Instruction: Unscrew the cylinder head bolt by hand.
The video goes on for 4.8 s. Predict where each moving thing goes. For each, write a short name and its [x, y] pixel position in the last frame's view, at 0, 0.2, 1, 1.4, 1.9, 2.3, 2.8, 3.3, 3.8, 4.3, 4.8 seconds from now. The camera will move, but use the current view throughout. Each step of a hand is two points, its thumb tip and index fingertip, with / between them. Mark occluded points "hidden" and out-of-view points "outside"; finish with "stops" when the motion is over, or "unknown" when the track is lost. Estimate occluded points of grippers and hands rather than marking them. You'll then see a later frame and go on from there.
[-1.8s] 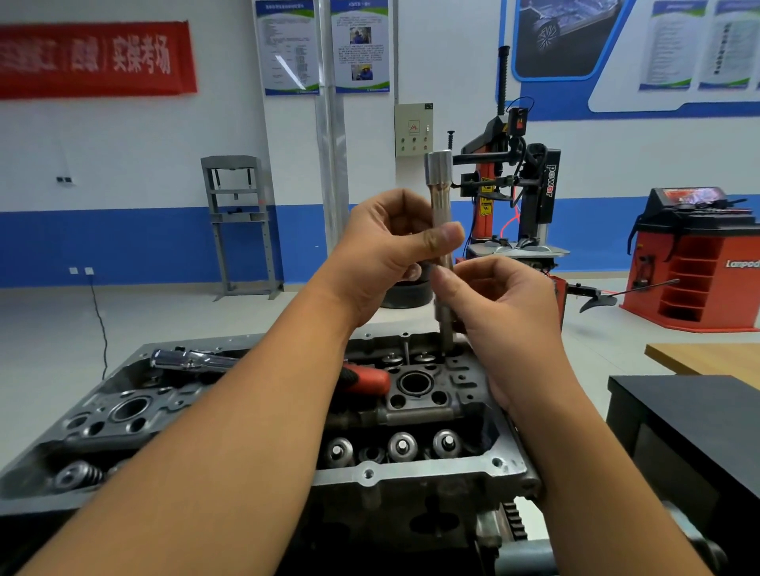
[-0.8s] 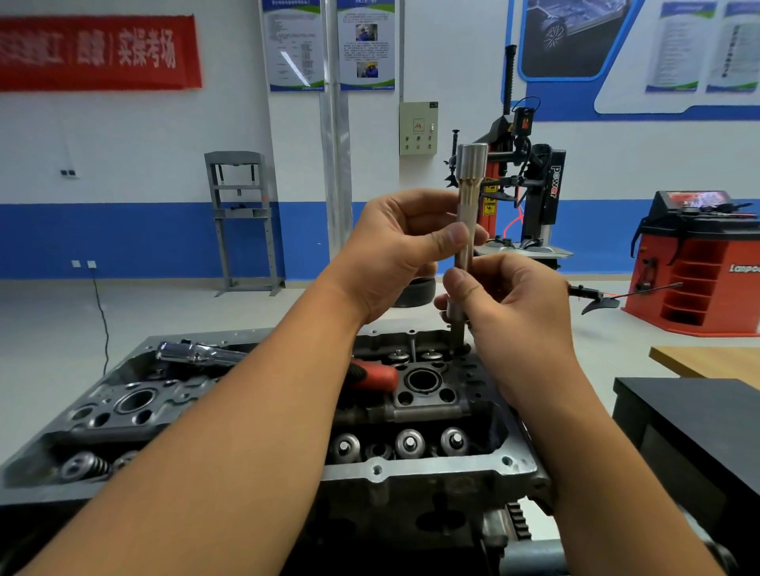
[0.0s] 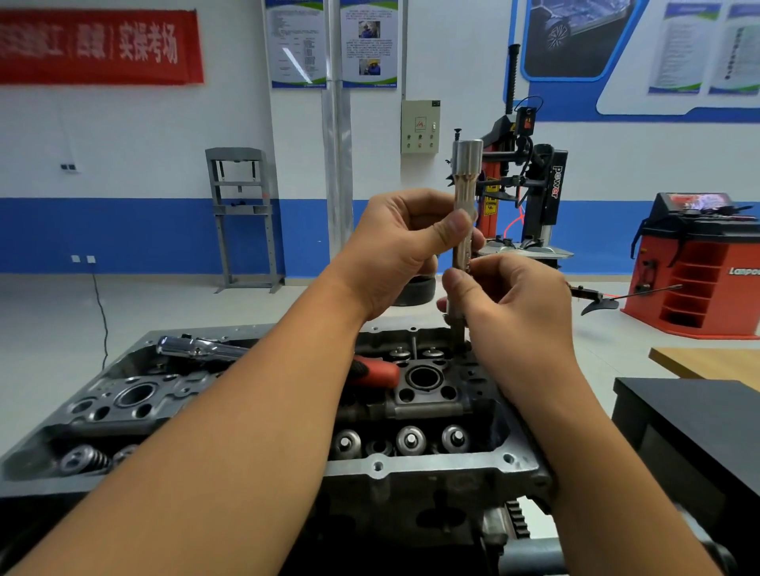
left hand: [466, 217]/[470, 221] [464, 218]/[464, 219] [460, 224]/[481, 220] [465, 229]/[475, 223] [460, 219]/[481, 222] [469, 209]/[471, 221] [465, 229]/[487, 227] [471, 239]/[478, 228] [469, 220]/[461, 217] [456, 222]/[476, 214] [462, 216]/[479, 214]
right hand: [444, 268]/[449, 278] [459, 260]/[439, 271] [461, 261]/[456, 265] [439, 278]/[463, 278] [449, 275]/[446, 273] [452, 267]/[441, 274] [456, 263]/[450, 250] [438, 270]/[462, 281] [452, 259]/[457, 264] [451, 269]/[450, 267] [455, 270]/[444, 279]

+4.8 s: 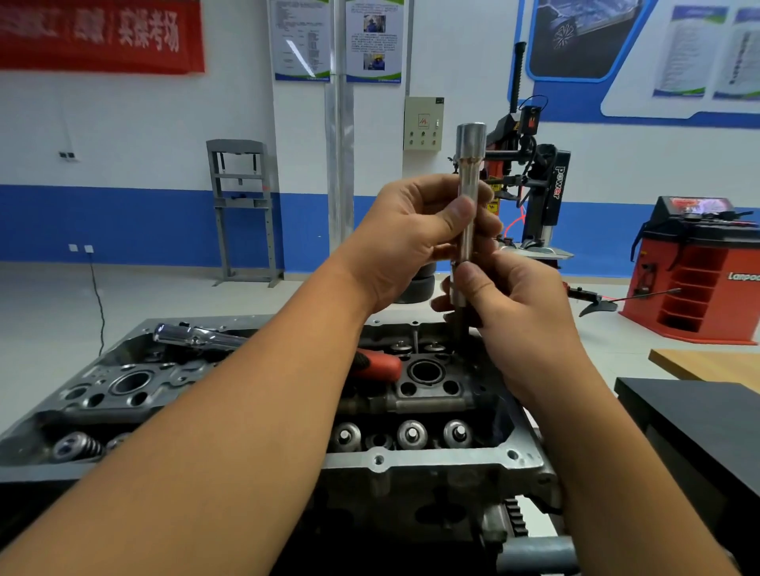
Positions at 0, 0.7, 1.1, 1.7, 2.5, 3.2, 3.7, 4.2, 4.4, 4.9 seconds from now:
steel socket extension bar with bit: [465, 233] [473, 232] [468, 232] [472, 232] [470, 233] [482, 230] [475, 231] stops
left hand: [469, 208]/[486, 206] [478, 211]/[474, 206] [486, 222]/[470, 208] [482, 209]/[476, 218] [478, 211]/[480, 208] [482, 210]/[481, 200] [489, 204]/[498, 219] [467, 196]/[494, 214] [478, 205]/[479, 220] [488, 209]/[468, 215]
right hand: [460, 263]/[448, 272] [447, 259]/[463, 273] [453, 245]/[460, 269] [441, 257]/[460, 276] [466, 254]/[466, 256] [456, 259]/[469, 263] [457, 261]/[458, 257] [460, 255]/[461, 258] [441, 266]/[466, 267] [442, 264]/[465, 271]

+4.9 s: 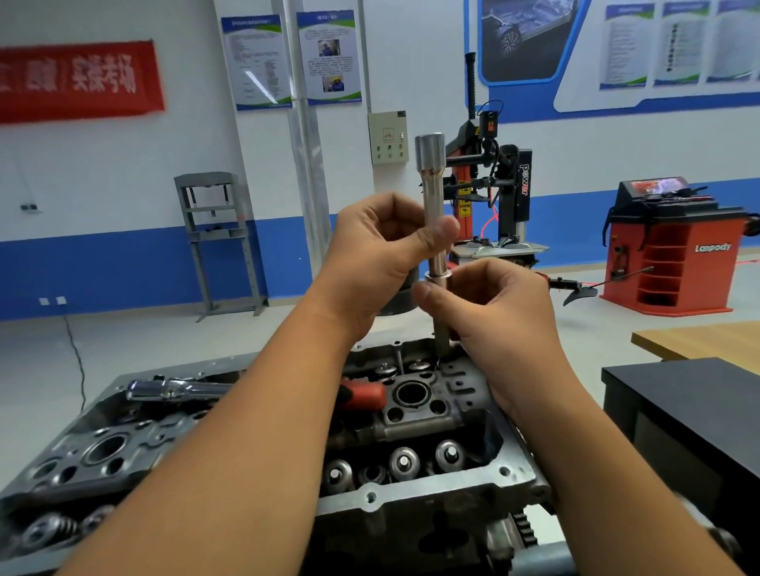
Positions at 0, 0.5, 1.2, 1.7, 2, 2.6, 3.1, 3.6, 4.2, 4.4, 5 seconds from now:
left hand: [450, 226]/[433, 232] [450, 225]/[429, 232] [441, 212]/[455, 225] [427, 216]/[443, 219] [437, 212]/[441, 232] [444, 222]/[454, 231] [428, 218]/[451, 224] [441, 237]/[455, 229] [443, 236]/[452, 218] [442, 237]/[451, 209] [433, 231]/[443, 214]
right hand: [412, 284]/[437, 287] [411, 291]/[432, 282] [419, 285]/[427, 283] [429, 270]/[422, 274] [425, 271]/[432, 281] [436, 258]/[419, 255] [433, 270]/[421, 277] [429, 266]/[421, 277] [426, 262]/[421, 277] [434, 263]/[437, 278] [440, 263]/[422, 269]

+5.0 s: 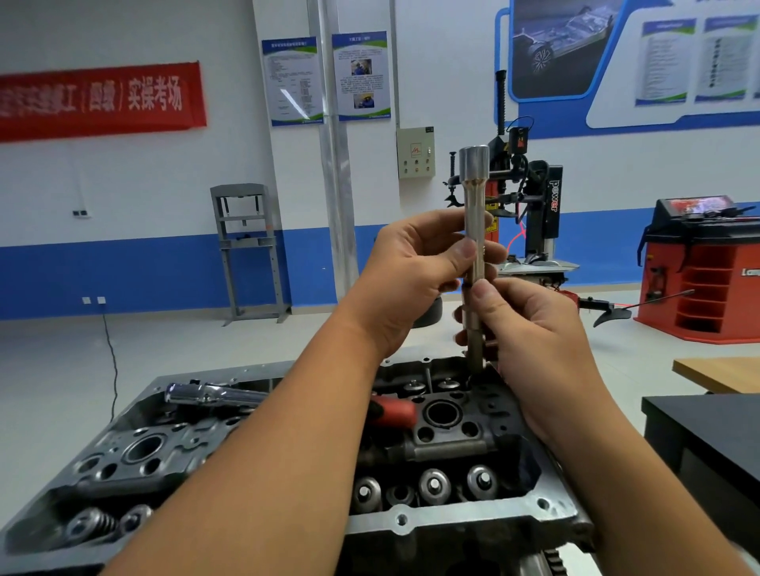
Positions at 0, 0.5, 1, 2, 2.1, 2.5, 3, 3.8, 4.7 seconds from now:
left hand: [468, 249]/[479, 232] [476, 241]/[466, 233] [486, 247]/[472, 242] [467, 234]/[485, 232] [464, 243]/[482, 235] [466, 240]/[481, 234] [476, 240]/[482, 231] [476, 243]/[484, 245] [481, 236]/[473, 239]
right hand: [476, 282]/[457, 287] [458, 293]/[460, 291] [450, 298]/[462, 291] [463, 286]/[452, 294] [475, 285]/[455, 284] [468, 285]/[452, 288] [453, 297]/[461, 291] [455, 284]/[462, 291] [447, 298]/[466, 303]

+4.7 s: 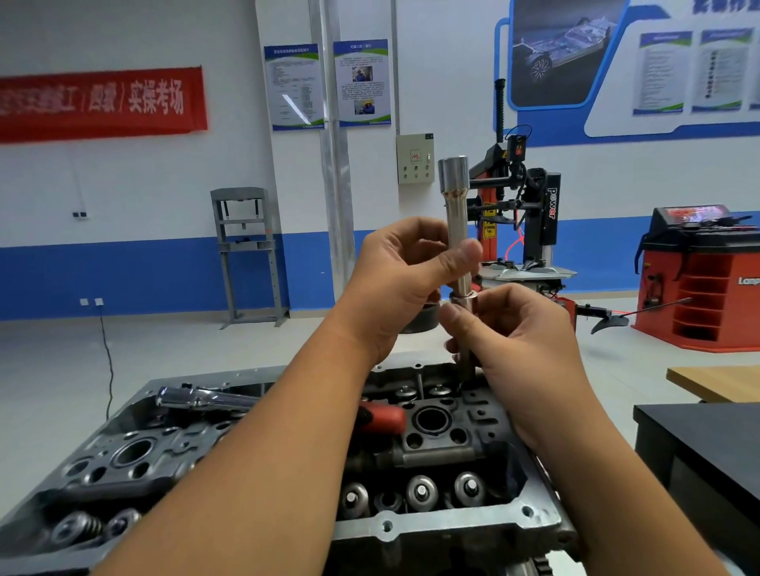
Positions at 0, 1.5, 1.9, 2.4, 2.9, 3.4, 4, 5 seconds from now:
left hand: [471, 244]/[464, 247] [458, 245]/[476, 237] [465, 240]/[471, 245] [453, 235]/[470, 250] [454, 244]/[475, 250] [451, 245]/[471, 249] [471, 258]/[461, 255] [462, 243]/[474, 246]
right hand: [437, 305]/[457, 310] [449, 304]/[449, 301] [443, 307]/[451, 305] [451, 299]/[446, 300] [454, 293]/[449, 300] [460, 292]/[445, 307] [446, 301]/[456, 303] [449, 303]/[451, 311]

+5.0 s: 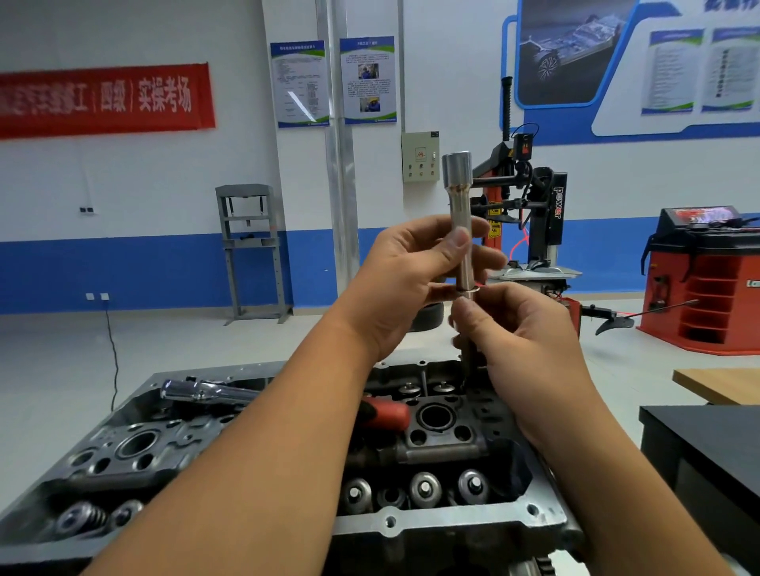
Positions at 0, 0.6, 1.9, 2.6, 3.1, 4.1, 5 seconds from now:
left hand: [469, 238]/[480, 242] [473, 252]/[481, 242] [462, 250]/[484, 240] [479, 250]/[462, 241] [471, 240]/[457, 225] [470, 246]/[480, 246] [476, 247]/[469, 242]
right hand: [455, 300]/[456, 308] [452, 295]/[451, 306] [450, 304]/[451, 291] [445, 308]/[453, 303] [443, 308]/[457, 303] stops

